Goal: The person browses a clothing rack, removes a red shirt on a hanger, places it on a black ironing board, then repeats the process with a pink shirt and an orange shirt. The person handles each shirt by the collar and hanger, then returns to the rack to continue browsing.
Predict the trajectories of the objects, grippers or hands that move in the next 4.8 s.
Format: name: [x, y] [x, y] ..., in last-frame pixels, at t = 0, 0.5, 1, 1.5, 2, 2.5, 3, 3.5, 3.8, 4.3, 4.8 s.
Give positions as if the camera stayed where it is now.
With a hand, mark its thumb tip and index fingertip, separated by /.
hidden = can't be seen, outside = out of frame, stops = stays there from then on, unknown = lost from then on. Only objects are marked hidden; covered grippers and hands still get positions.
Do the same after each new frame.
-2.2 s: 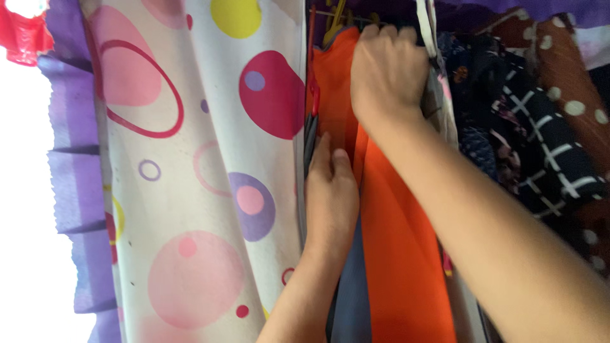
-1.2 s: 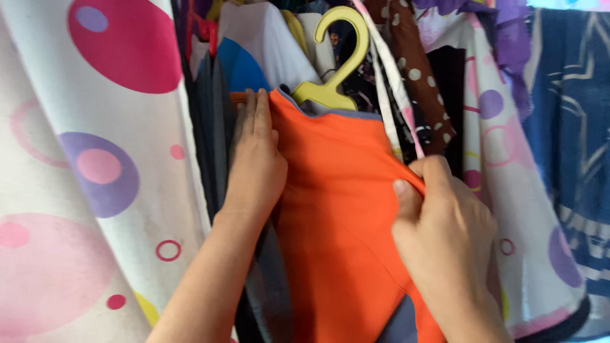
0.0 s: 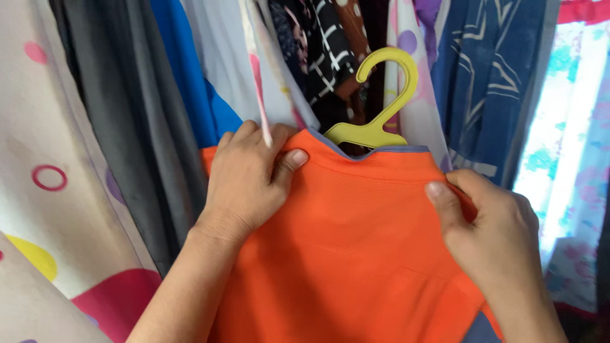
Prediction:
orange shirt on yellow hanger: [343, 252] [416, 319] outside outside outside outside outside outside outside outside outside
left hand: [305, 155]/[294, 138] [364, 217]/[355, 204] [492, 240]/[471, 228] outside outside outside outside outside outside outside outside
right hand: [432, 185]/[443, 188] [510, 236]/[536, 245] outside outside outside unknown

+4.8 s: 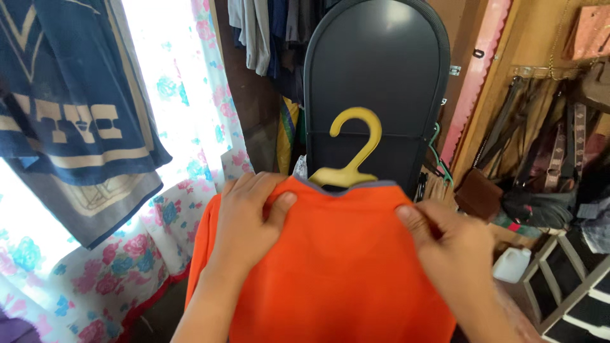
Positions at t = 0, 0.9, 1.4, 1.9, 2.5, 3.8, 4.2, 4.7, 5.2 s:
orange shirt on yellow hanger: [334, 272] [351, 220] [348, 225] [360, 223] [360, 229] [357, 253] stops
left hand: [290, 194]/[286, 182] [327, 187]/[325, 180] [328, 198]/[325, 191] [341, 202]/[341, 185] [356, 232]/[352, 215] [343, 208]/[340, 205] [318, 196]/[320, 194] [287, 204]/[293, 195] [281, 215]/[284, 203]
right hand: [402, 209]/[414, 213] [383, 200]/[390, 205] [376, 222]/[383, 224] [392, 214]/[396, 220] [396, 213]/[402, 223] [373, 213]/[370, 210] [378, 196]/[369, 193] [358, 195]/[347, 191] [329, 206]/[317, 203]

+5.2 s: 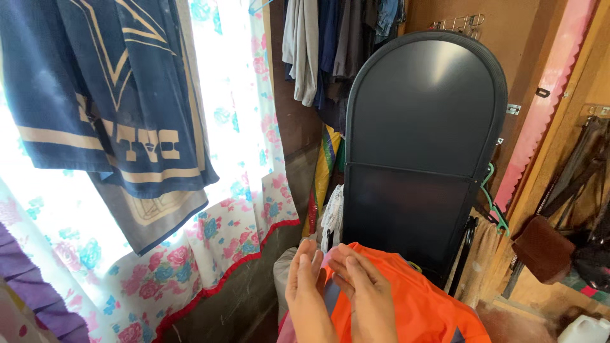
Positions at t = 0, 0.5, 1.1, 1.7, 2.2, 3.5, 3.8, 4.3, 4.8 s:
left hand: [302, 258]/[308, 245] [295, 270]/[304, 251] [249, 295]/[262, 269] [191, 329]/[213, 295] outside/[161, 318] outside outside outside unknown
right hand: [353, 256]/[342, 249] [341, 270]/[331, 257] [298, 293]/[288, 274] [248, 321]/[239, 296] outside/[186, 316] outside outside outside unknown

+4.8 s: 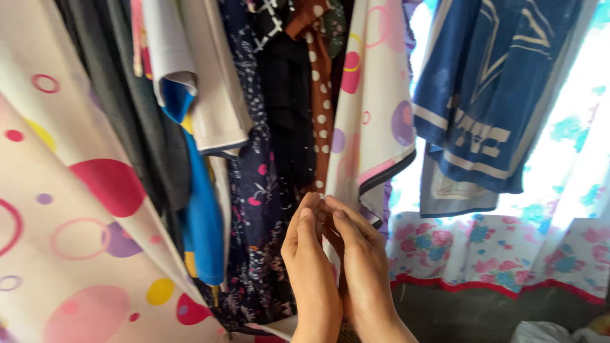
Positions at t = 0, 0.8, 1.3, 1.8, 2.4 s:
left hand: [303, 215]/[314, 197] [189, 199]/[208, 181] [120, 164]/[150, 145] [81, 78]/[117, 64] outside
right hand: [340, 215]/[324, 199] [228, 196]/[219, 182] [162, 160]/[156, 145] [122, 83]/[110, 68] outside

